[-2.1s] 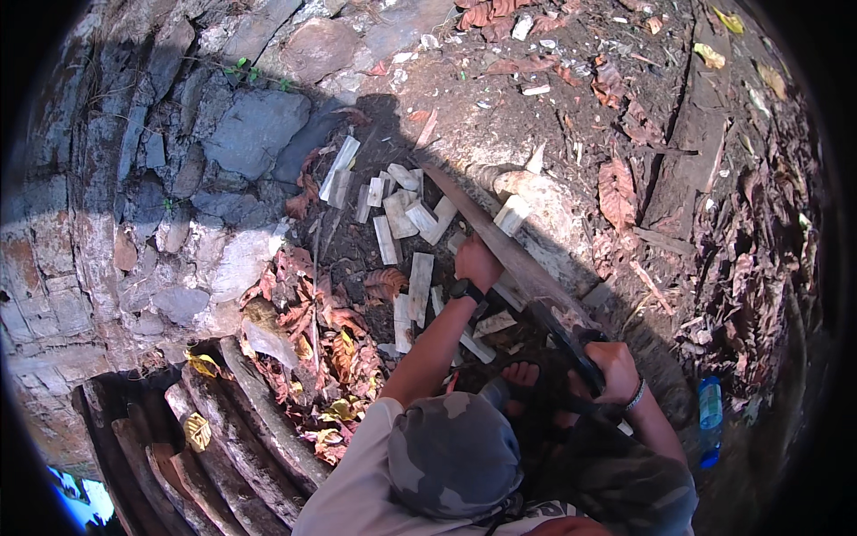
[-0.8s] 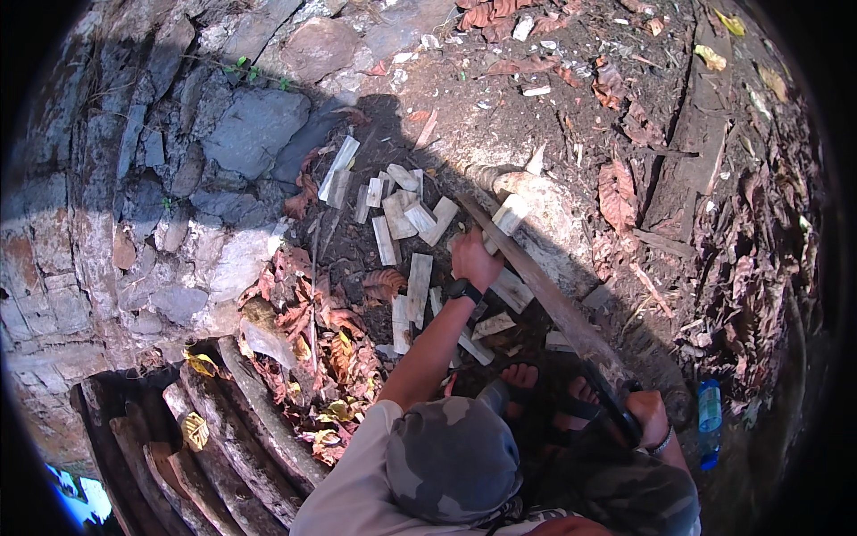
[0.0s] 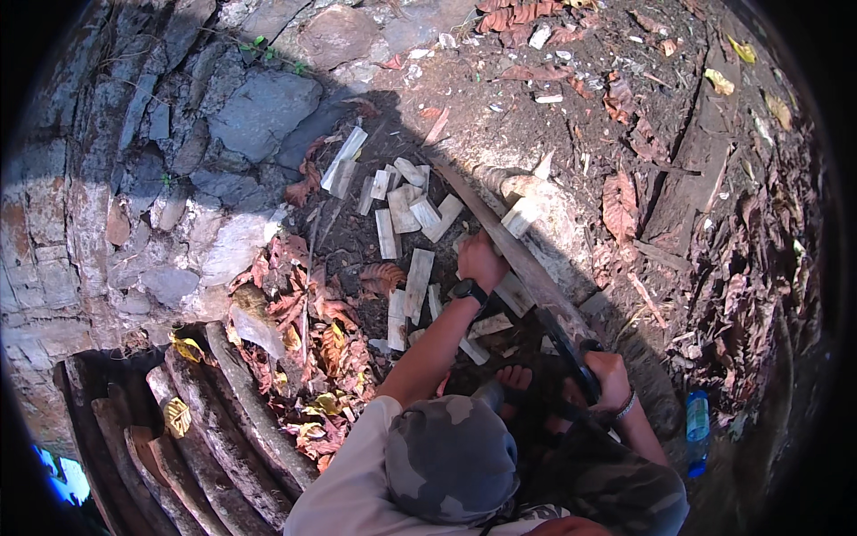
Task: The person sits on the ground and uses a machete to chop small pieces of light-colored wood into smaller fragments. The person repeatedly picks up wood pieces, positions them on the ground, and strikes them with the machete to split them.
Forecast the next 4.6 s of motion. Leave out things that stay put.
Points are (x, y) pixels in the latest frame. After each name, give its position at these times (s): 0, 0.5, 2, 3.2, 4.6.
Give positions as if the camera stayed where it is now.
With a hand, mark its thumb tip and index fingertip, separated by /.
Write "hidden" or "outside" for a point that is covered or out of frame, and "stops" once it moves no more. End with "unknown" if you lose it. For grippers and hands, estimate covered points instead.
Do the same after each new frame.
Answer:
hand saw with black handle: (530, 273) (541, 281) (551, 279) (602, 247) (569, 296)
pale strip of wood: (517, 221) (526, 224) (514, 221) (525, 261) (515, 227)
left hand: (504, 253)/(491, 237) (508, 254)/(494, 236) (506, 249)/(489, 231) (545, 266)/(551, 260) (514, 250)/(493, 235)
right hand: (572, 385)/(591, 377) (578, 393)/(596, 388) (600, 373)/(609, 362) (658, 390)/(658, 379) (611, 380)/(620, 377)

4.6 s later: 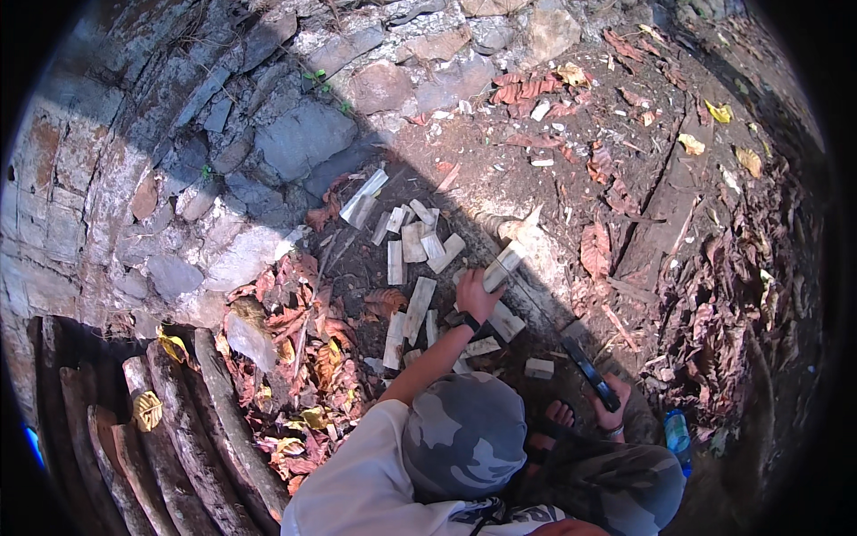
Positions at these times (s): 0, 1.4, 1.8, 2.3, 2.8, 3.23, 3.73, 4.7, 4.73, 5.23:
hand saw with black handle: (549, 322) (536, 317) (536, 315) (551, 335) (555, 339) (544, 331) (538, 327) (504, 316) (509, 322) (498, 318)
right hand: (589, 394)/(597, 391) (581, 404)/(589, 395) (589, 400)/(599, 389) (602, 421)/(619, 414) (606, 422)/(620, 416) (599, 417)/(612, 409) (594, 415)/(609, 407) (570, 403)/(584, 388) (575, 408)/(589, 394) (559, 400)/(568, 381)

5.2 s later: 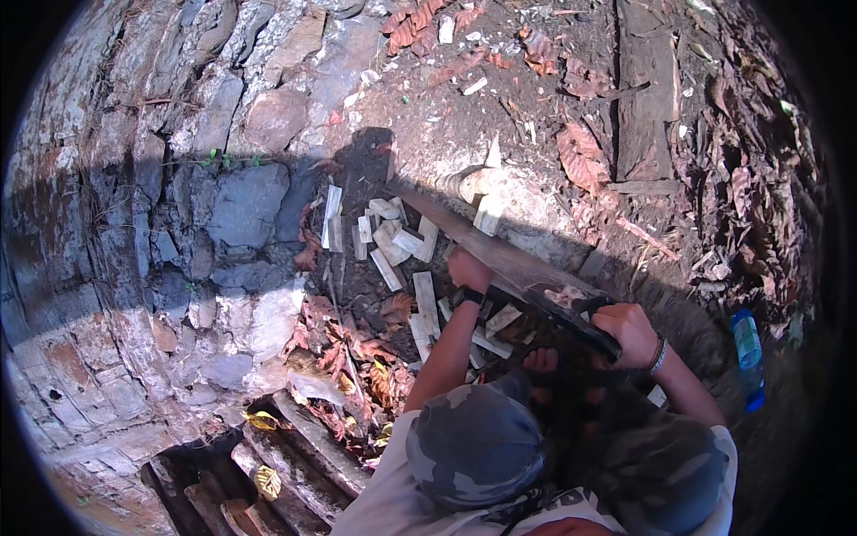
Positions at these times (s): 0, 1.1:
hand saw with black handle: (516, 268) (491, 235)
pale strip of wood: (486, 220) (477, 261)
left hand: (490, 249)/(477, 246) (462, 224)/(440, 222)
right hand: (596, 358)/(600, 334) (667, 485)/(686, 478)

